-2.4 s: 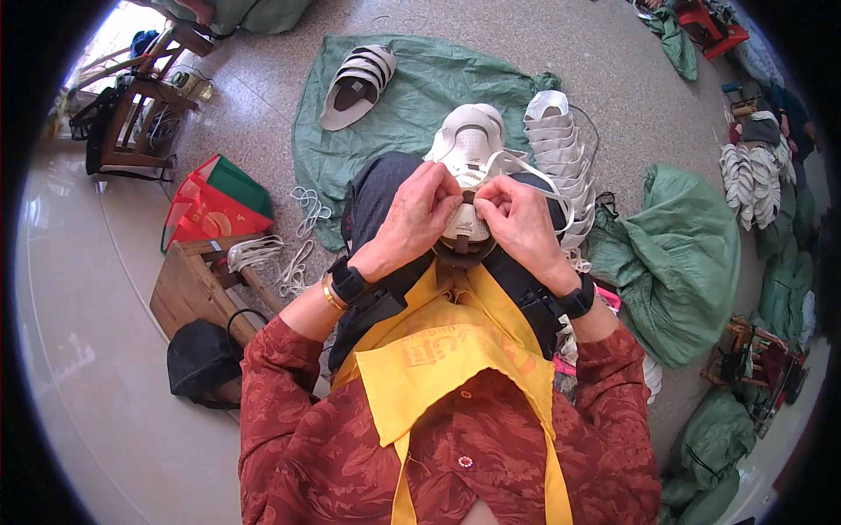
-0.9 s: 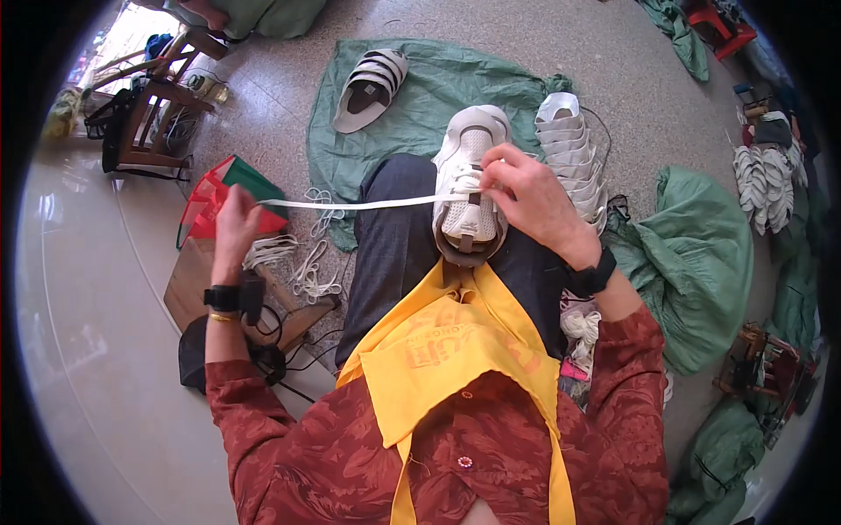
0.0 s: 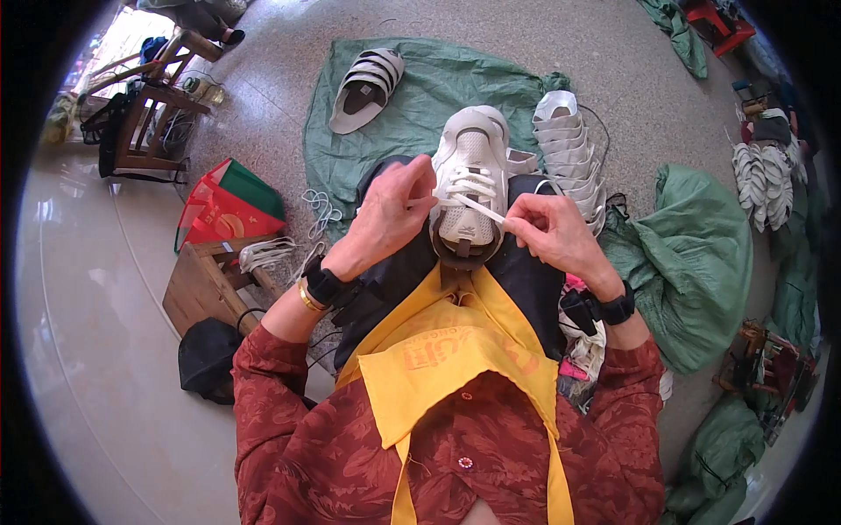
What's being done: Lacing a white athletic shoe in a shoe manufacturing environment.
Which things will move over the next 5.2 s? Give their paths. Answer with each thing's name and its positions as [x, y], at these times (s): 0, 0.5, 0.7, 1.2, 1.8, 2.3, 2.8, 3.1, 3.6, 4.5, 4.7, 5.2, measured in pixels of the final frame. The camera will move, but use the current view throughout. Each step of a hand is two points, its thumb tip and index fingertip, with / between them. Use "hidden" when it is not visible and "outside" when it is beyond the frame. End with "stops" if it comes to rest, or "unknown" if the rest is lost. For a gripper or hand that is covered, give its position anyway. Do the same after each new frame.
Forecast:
flat white shoelace: [469, 201] [481, 205] [469, 195] [449, 202] [455, 183] [455, 183] [456, 182] [461, 181] [470, 181] [486, 200] stops
left hand: [432, 199]/[428, 188] [465, 198]/[453, 192] [397, 154]/[383, 161] [359, 141]/[343, 144] [446, 209]/[439, 203] [450, 206]/[443, 200] [448, 203]/[443, 197] [458, 200]/[455, 193] [463, 203]/[457, 194] [438, 196]/[439, 192] [437, 190]/[433, 185] [456, 192]/[454, 182]
right hand: [510, 222]/[514, 230] [553, 237]/[550, 242] [592, 247]/[588, 246] [507, 238]/[505, 234] [482, 240]/[489, 221] [479, 250]/[479, 228] [481, 245]/[484, 207] [492, 221]/[493, 200] [488, 207]/[492, 203] [520, 217]/[519, 219] [575, 192]/[563, 198] [706, 236]/[701, 223]

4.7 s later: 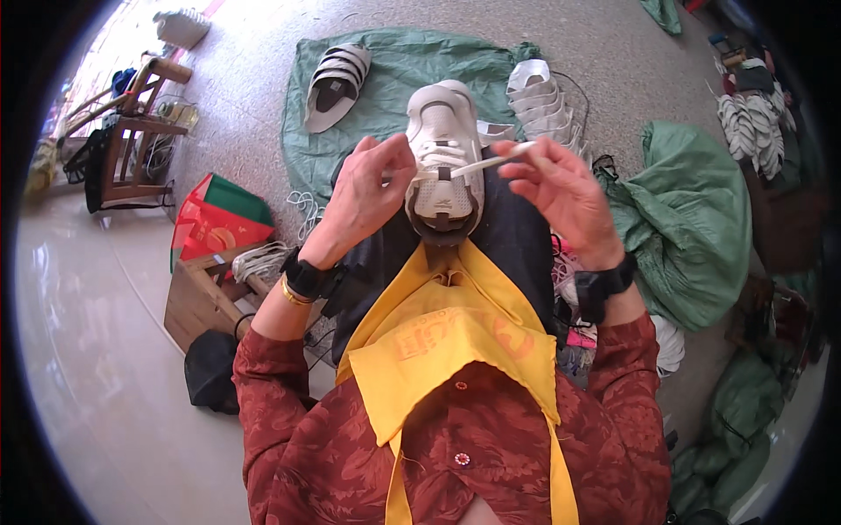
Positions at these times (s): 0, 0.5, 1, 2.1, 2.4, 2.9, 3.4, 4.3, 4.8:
flat white shoelace: [459, 169] [468, 173] [455, 174] [443, 174] [442, 173] [443, 173] [442, 172] [442, 161] [443, 160]
left hand: [408, 169]/[403, 165] [427, 168]/[423, 158] [405, 181]/[402, 176] [301, 190]/[292, 185] [244, 198]/[236, 200] [207, 194]/[200, 196] [194, 202]/[189, 204] [350, 205]/[342, 204] [400, 189]/[395, 189]
right hand: [548, 149]/[536, 157] [699, 185]/[692, 173] [509, 187]/[507, 164] [620, 202]/[617, 195] [634, 205]/[630, 198] [648, 198]/[644, 189] [646, 200]/[644, 200] [544, 182]/[533, 178] [489, 173]/[486, 169]

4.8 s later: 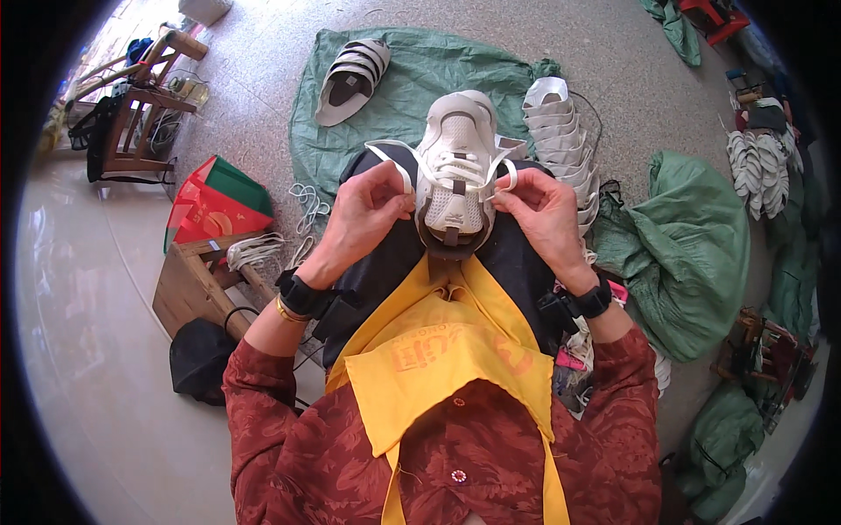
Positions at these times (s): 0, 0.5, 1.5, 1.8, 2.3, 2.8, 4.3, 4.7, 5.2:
white athletic shoe upper: [456, 171] [456, 172] [458, 168] [458, 171] [455, 161] [456, 155] [458, 151] [459, 152] [453, 157]
flat white shoelace: [457, 172] [457, 173] [459, 170] [459, 171] [452, 169] [448, 166] [432, 163] [433, 161] [449, 172]
left hand: [410, 197]/[405, 197] [407, 188]/[403, 187] [422, 187]/[408, 184] [422, 192]/[405, 186] [426, 204]/[414, 189] [425, 201]/[422, 187] [422, 195]/[418, 186] [419, 191]/[417, 184] [423, 190]/[410, 148]
right hand: [501, 190]/[499, 186] [496, 192]/[497, 182] [494, 209]/[502, 192] [497, 208]/[492, 192] [469, 212]/[472, 206] [463, 203]/[468, 192] [447, 199]/[441, 187] [436, 195]/[432, 185] [456, 195]/[456, 193]

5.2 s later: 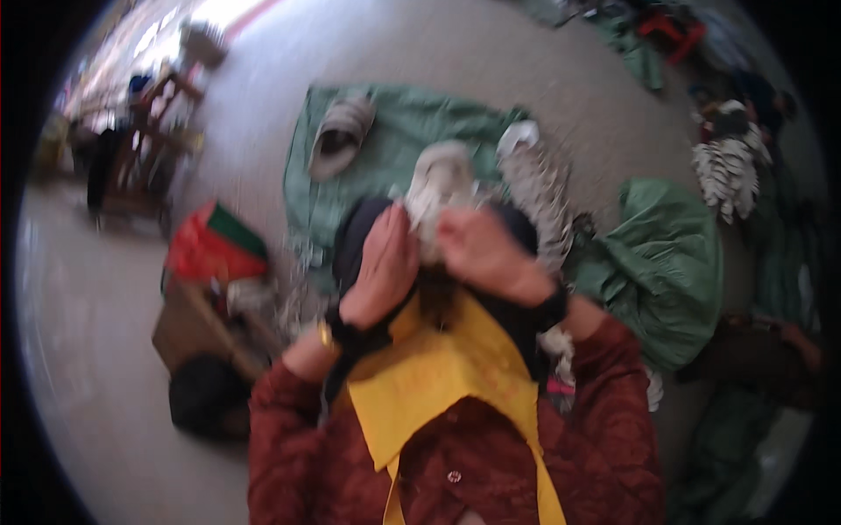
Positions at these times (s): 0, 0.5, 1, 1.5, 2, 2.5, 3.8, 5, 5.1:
flat white shoelace: [436, 217] [455, 215] [460, 235] [446, 235] stops
left hand: [414, 234]/[402, 196] [456, 249]/[453, 231] [421, 239]/[416, 237] [381, 234]/[366, 222] [412, 231]/[412, 225] [405, 227]/[402, 214] [395, 220]/[393, 206] [331, 246]/[327, 244] [325, 248]/[319, 245]
right hand: [444, 236]/[443, 235] [481, 215]/[481, 224] [528, 225]/[529, 235] [552, 258]/[548, 248] [482, 226]/[478, 213] [478, 219]/[471, 218] [487, 226]/[494, 227] [556, 263]/[553, 256] [561, 265]/[558, 259]

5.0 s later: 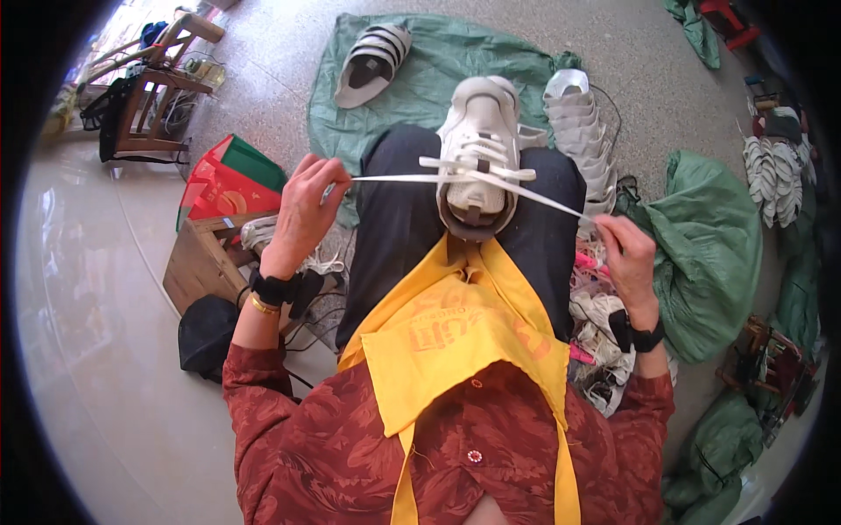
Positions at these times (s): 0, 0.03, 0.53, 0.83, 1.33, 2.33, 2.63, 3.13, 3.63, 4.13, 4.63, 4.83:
left hand: [350, 182]/[345, 179] [342, 183]/[336, 180] [305, 193]/[297, 188] [313, 179]/[306, 175] [419, 185]/[411, 186] [432, 185]/[426, 184] [438, 173]/[430, 174] [439, 180]/[435, 177] [442, 176]/[431, 173] [445, 181]/[437, 177] stops
right hand: [600, 225]/[598, 217] [604, 228]/[601, 220] [613, 233]/[609, 225] [597, 234]/[597, 234] [558, 191]/[547, 186] [523, 190]/[526, 184] [529, 187]/[530, 181] [534, 193]/[536, 184] [516, 203]/[523, 191] [523, 204]/[516, 193] [488, 224]/[484, 216] [468, 234]/[466, 224]

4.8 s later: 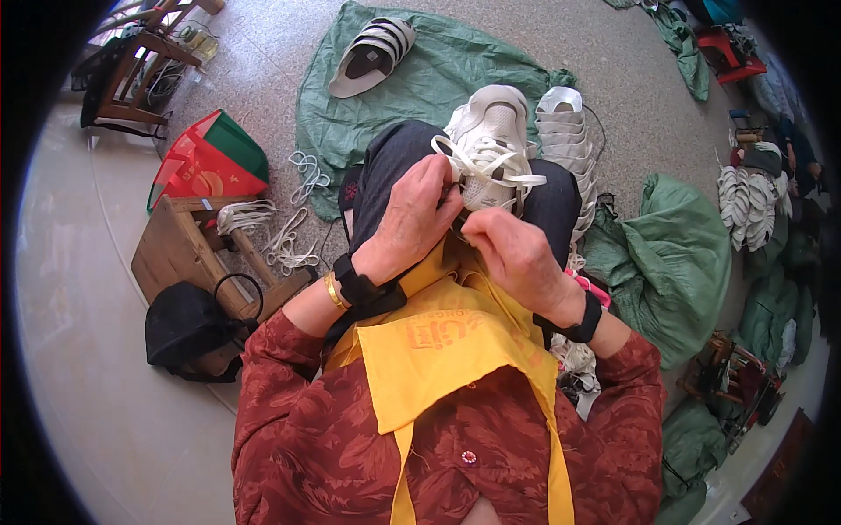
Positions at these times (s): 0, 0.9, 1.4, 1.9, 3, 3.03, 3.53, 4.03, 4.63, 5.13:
left hand: [454, 186]/[445, 179] [455, 190]/[446, 181] [459, 172]/[442, 170] [448, 165]/[438, 167] [439, 165]/[432, 169] [439, 164]/[433, 168] [438, 165]/[431, 171] [429, 171]/[428, 172] [431, 171]/[418, 159] [457, 242]/[464, 221]
right hand: [473, 236]/[474, 226] [514, 250]/[519, 247] [524, 190]/[533, 176] [533, 211]/[540, 196] [509, 230]/[519, 219] [499, 234]/[508, 224] [499, 241]/[504, 238] [506, 232]/[520, 225] [511, 209]/[523, 208] [517, 188]/[524, 190]

